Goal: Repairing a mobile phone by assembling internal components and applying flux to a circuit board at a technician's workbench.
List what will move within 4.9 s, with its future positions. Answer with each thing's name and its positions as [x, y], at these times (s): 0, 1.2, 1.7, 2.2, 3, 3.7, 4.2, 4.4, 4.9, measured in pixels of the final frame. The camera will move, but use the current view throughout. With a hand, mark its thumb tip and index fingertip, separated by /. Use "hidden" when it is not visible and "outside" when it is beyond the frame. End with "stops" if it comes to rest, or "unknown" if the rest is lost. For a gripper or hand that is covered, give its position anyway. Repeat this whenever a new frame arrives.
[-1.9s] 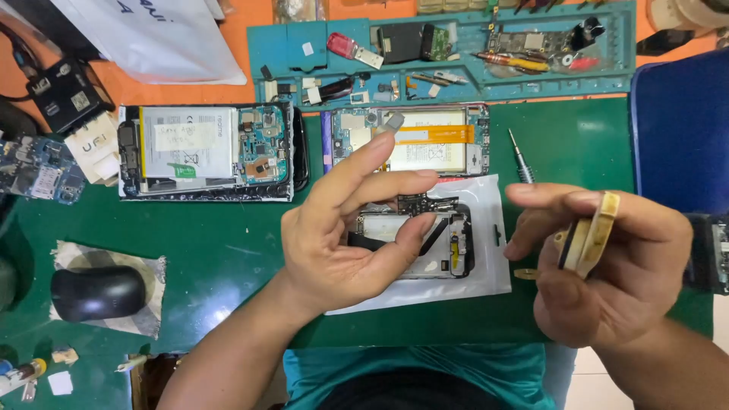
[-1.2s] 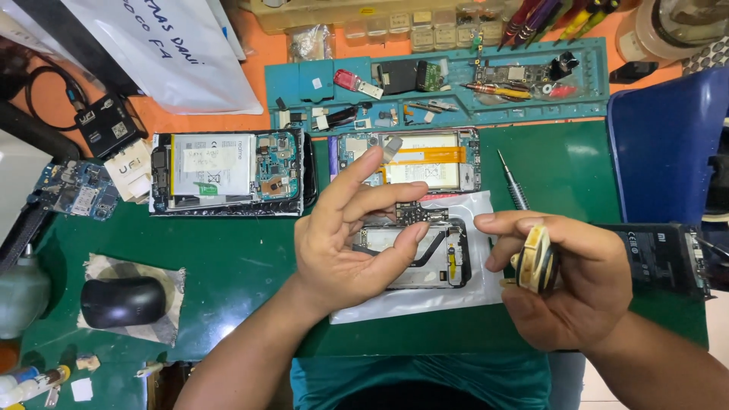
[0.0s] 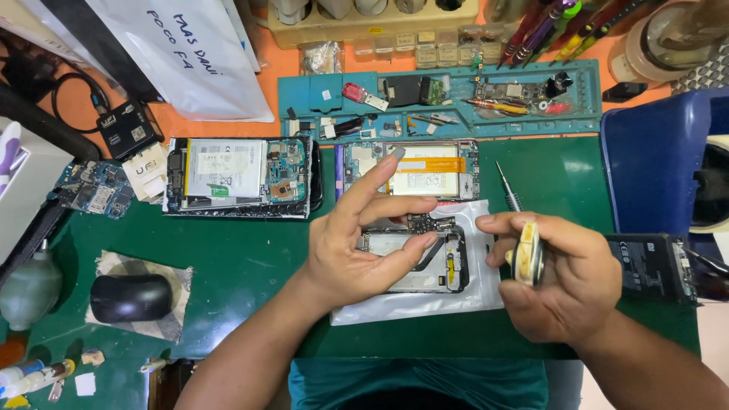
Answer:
folding magnifier loupe: [529, 255] [419, 247] stops
black computer mouse: [131, 297] [131, 297] [118, 302] [123, 297] [122, 296] [136, 288] [139, 283] [140, 281] [142, 278]
left hand: [434, 237]/[388, 161] outside/[300, 403] outside/[293, 373] outside/[287, 383] outside/[283, 390] stops
right hand: [507, 287]/[518, 221] [361, 337]/[355, 312] [95, 352]/[37, 338] [91, 352]/[51, 342] [79, 365]/[43, 353] [93, 353]/[51, 346] stops

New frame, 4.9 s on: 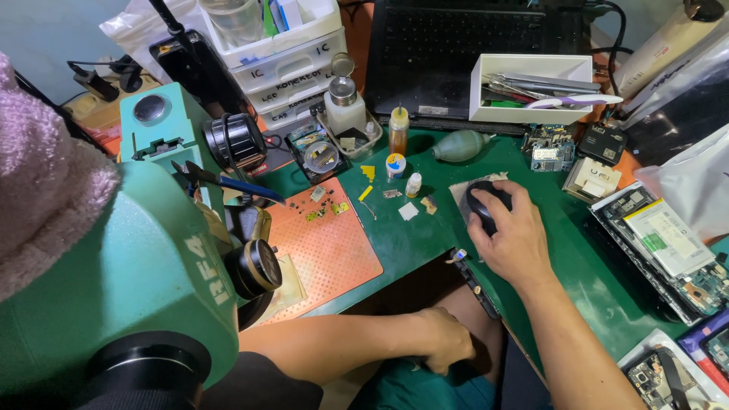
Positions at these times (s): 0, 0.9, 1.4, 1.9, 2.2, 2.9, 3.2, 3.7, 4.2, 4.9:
black computer mouse: [487, 205] [488, 206] [488, 205] [486, 213] [504, 218] stops
left hand: [444, 369]/[452, 359] [443, 369]/[456, 361] [443, 367]/[452, 360] [443, 375]/[445, 354] [459, 392]/[479, 389] outside outside outside outside outside
right hand: [475, 217]/[476, 192] [476, 217]/[476, 193] [475, 216]/[475, 195] [479, 225]/[506, 187] [619, 409]/[590, 370] outside outside outside outside outside

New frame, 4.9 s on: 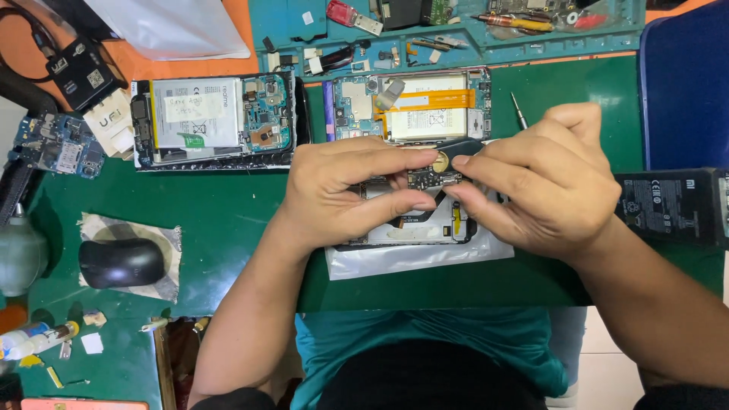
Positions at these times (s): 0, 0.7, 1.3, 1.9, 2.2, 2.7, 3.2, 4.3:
small black circuit board: [433, 178] [437, 186] [443, 184] [429, 188] [418, 202] [418, 195] stops
black flex ribbon cable: hidden hidden hidden hidden [380, 213] [382, 211] [370, 216] [411, 185]
left hand: [435, 208]/[431, 157] [435, 208]/[431, 163] [415, 181]/[413, 212] [422, 203]/[417, 204] [386, 233]/[383, 208] [386, 175]/[386, 169] [360, 144]/[370, 135] [415, 218]/[394, 163]
right hand: [445, 183]/[461, 166] [449, 187]/[463, 171] [462, 194]/[463, 174] [441, 190]/[448, 187] [430, 202]/[427, 197] [398, 223]/[403, 202] [364, 225]/[374, 207] [469, 178]/[469, 161]

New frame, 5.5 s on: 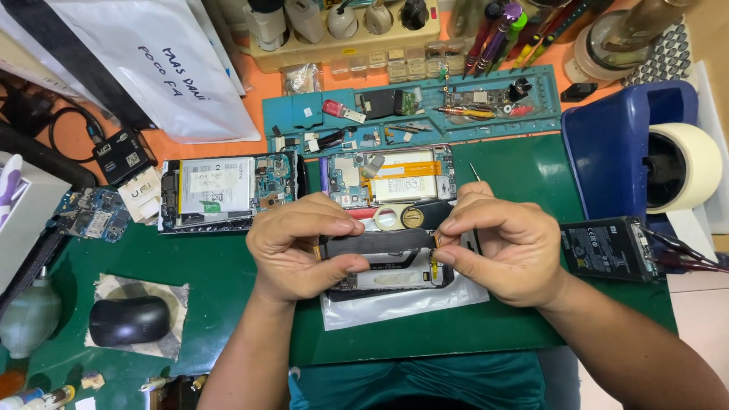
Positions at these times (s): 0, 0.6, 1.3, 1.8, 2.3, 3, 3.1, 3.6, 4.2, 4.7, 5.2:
black flex ribbon cable: [379, 241] [378, 230] [379, 228] [388, 227] [388, 227] [377, 236] [382, 242] [401, 246] [412, 234] [414, 215] [428, 192]
left hand: [368, 265]/[345, 229] [364, 216]/[346, 188] [364, 215]/[346, 182] [372, 212]/[356, 172] [371, 210]/[352, 168] [388, 267]/[343, 157] [398, 263]/[358, 177] [379, 270]/[383, 277] [391, 240]/[382, 232] [356, 233]/[338, 219] [345, 211]/[310, 166]
right hand: [437, 255]/[448, 227] [432, 247]/[430, 219] [438, 231]/[431, 231] [447, 238]/[440, 244] [446, 240]/[437, 245] [437, 239]/[431, 242] [434, 238]/[430, 239] [431, 252]/[433, 236] [443, 234]/[450, 225] [472, 205]/[468, 195] [486, 200]/[483, 191]

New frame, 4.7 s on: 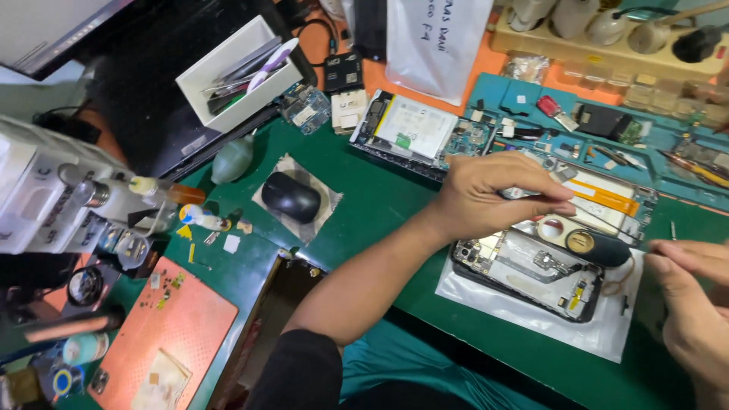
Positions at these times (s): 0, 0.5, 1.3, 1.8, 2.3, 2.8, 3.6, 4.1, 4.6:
small black circuit board: [549, 263] [549, 263] [549, 263] [549, 263] [549, 263] [549, 263] [549, 262] [547, 254] [562, 193]
black flex ribbon cable: [609, 233] [618, 221] [659, 220] [658, 223] [662, 222] [690, 217] [702, 229] outside [713, 241]
left hand: [567, 216]/[569, 194] [563, 193]/[567, 137] [570, 231]/[562, 138] [568, 233]/[545, 129] [567, 231]/[545, 130] [592, 232]/[593, 151] [562, 264]/[563, 250] [568, 256]/[562, 247] [568, 186]/[569, 187]
right hand: [662, 258]/[664, 247] [658, 266]/[656, 256] [674, 258]/[675, 249] [672, 260]/[673, 252] [673, 264]/[676, 256] [709, 253]/[711, 249] outside outside [719, 253]/[711, 249]

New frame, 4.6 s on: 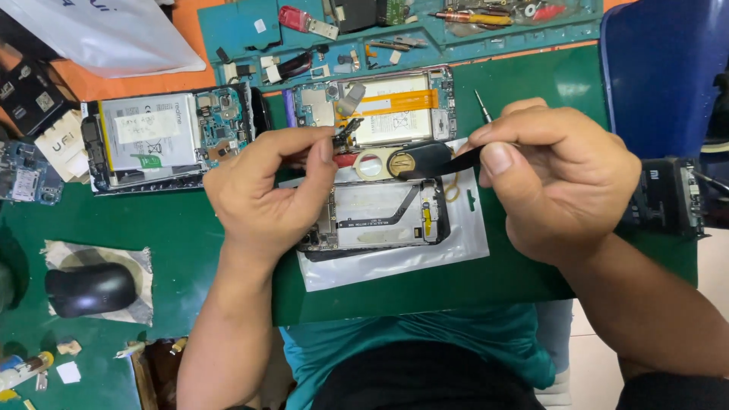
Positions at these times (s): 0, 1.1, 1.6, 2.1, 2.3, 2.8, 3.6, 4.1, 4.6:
small black circuit board: [345, 133] [371, 152] hidden hidden hidden hidden outside outside outside
black flex ribbon cable: [453, 164] [397, 197] [341, 270] outside outside hidden hidden hidden hidden
left hand: [320, 142]/[325, 139] [370, 169]/[368, 126] [355, 202]/[359, 190] outside outside outside outside outside outside
right hand: [491, 145]/[486, 139] [436, 157]/[433, 148] [383, 209]/[375, 201] unknown

